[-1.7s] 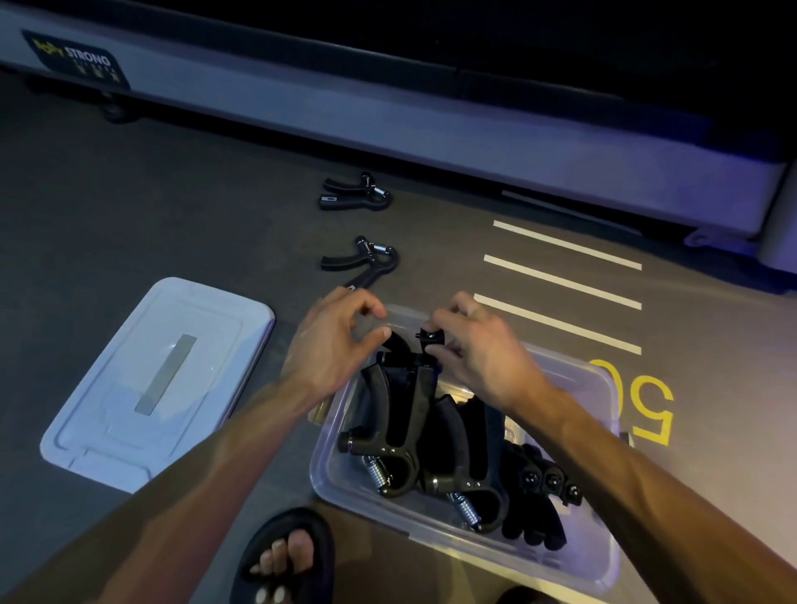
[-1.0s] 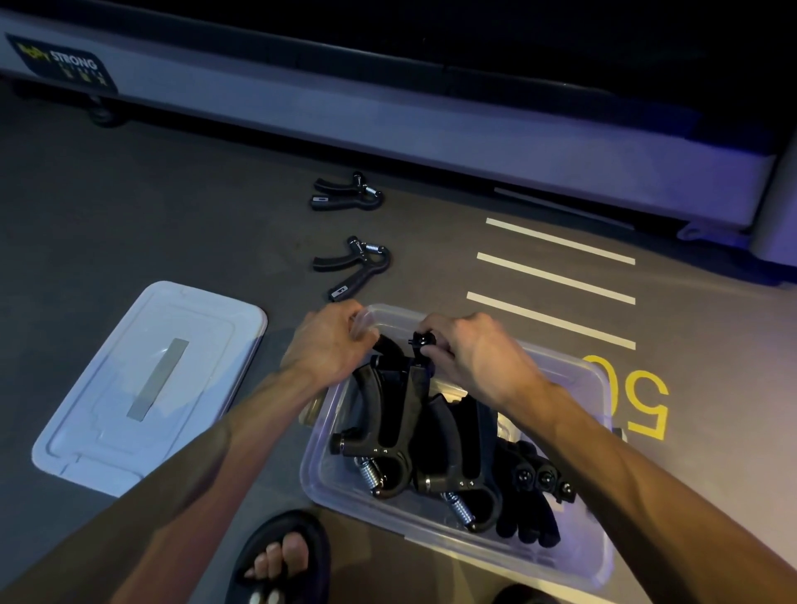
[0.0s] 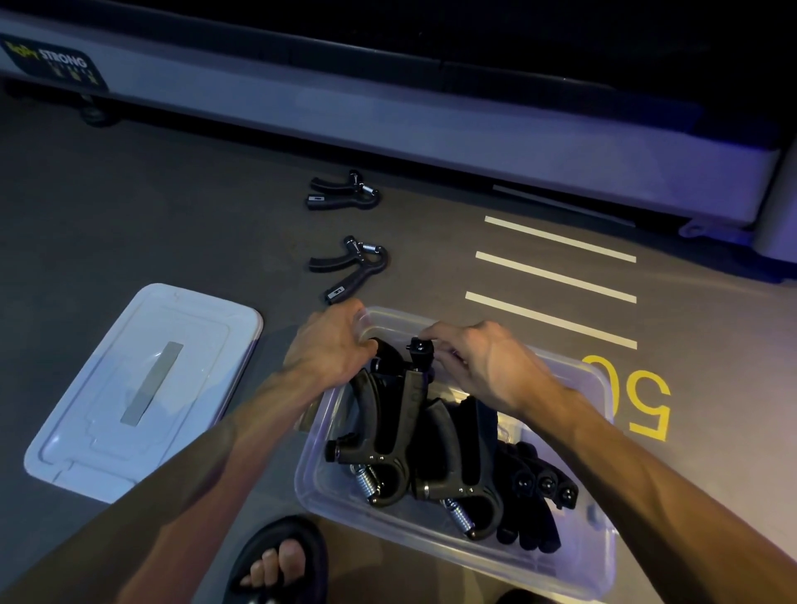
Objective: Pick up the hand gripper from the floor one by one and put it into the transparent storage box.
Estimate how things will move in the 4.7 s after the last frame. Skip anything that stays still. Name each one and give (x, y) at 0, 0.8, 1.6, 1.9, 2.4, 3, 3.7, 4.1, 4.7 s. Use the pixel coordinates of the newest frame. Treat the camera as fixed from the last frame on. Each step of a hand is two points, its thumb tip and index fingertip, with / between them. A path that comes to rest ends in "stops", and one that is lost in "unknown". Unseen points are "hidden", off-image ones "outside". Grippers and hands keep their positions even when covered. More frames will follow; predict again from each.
black hand gripper: (352, 266) (352, 263) (368, 244) (475, 277) (493, 353) (476, 372) stops
left hand: (373, 339)/(366, 327) (337, 310)/(347, 302) (363, 227)/(372, 222) (499, 245)/(487, 215) (410, 284)/(419, 279) (395, 312)/(401, 310) stops
right hand: (437, 350)/(421, 337) (445, 282)/(434, 279) (441, 286)/(432, 256) (469, 275)/(476, 237) (506, 344)/(517, 322) (500, 384)/(515, 369) (496, 385)/(513, 369) (500, 388)/(515, 364) (520, 330)/(532, 319)

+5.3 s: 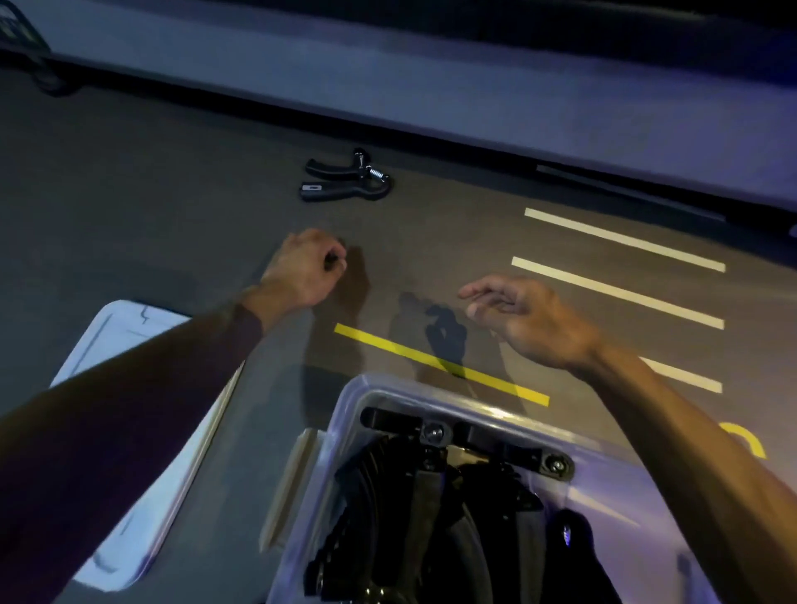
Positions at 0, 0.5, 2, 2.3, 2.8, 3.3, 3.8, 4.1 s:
black hand gripper: (346, 178) (357, 181) outside outside (651, 591) (652, 586) (641, 571) (619, 545)
left hand: (340, 263)/(341, 258) (343, 233)/(344, 216) (412, 440)/(437, 420) (400, 452)/(423, 439) outside outside outside outside
right hand: (467, 309)/(456, 298) (491, 303)/(481, 293) outside outside (669, 591)/(719, 602) outside (667, 603)/(692, 574) (633, 575)/(645, 543)

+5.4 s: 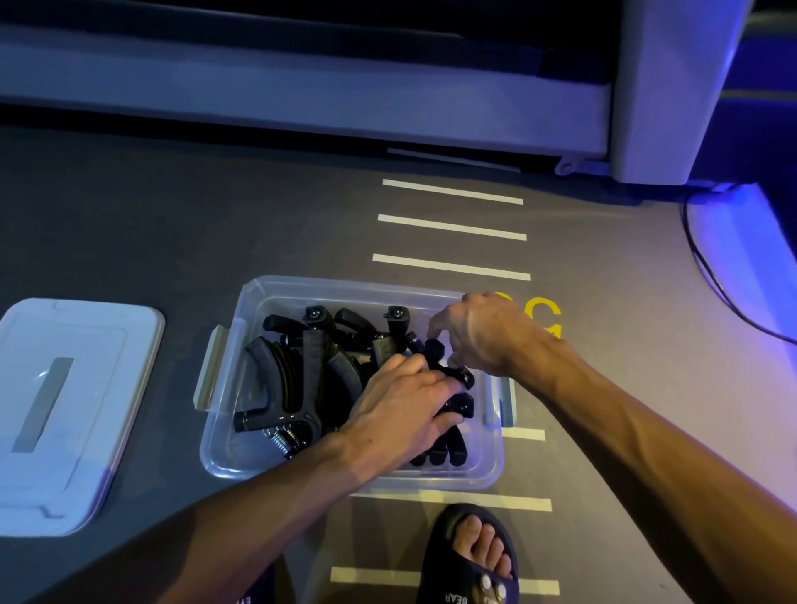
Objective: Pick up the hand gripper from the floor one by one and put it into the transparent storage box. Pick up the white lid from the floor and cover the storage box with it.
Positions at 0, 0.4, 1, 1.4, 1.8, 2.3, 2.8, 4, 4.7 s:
white lid with gray handle: (42, 406) (42, 406) (42, 406) (42, 406) (39, 407) (66, 400) (183, 248) (367, 374) (367, 324)
left hand: (465, 417)/(462, 384) (462, 414)/(461, 389) (355, 327)/(372, 314) (122, 374)/(137, 362) outside outside (43, 320)/outside (248, 364)/(234, 315) (249, 316)/(239, 327)
right hand: (440, 351)/(422, 324) (428, 346)/(412, 329) (429, 320)/(419, 319) (241, 314)/(226, 321) (128, 334)/(127, 319) (121, 307)/(147, 300) (302, 217)/(332, 209) (491, 360)/(500, 395) (471, 315)/(493, 348)

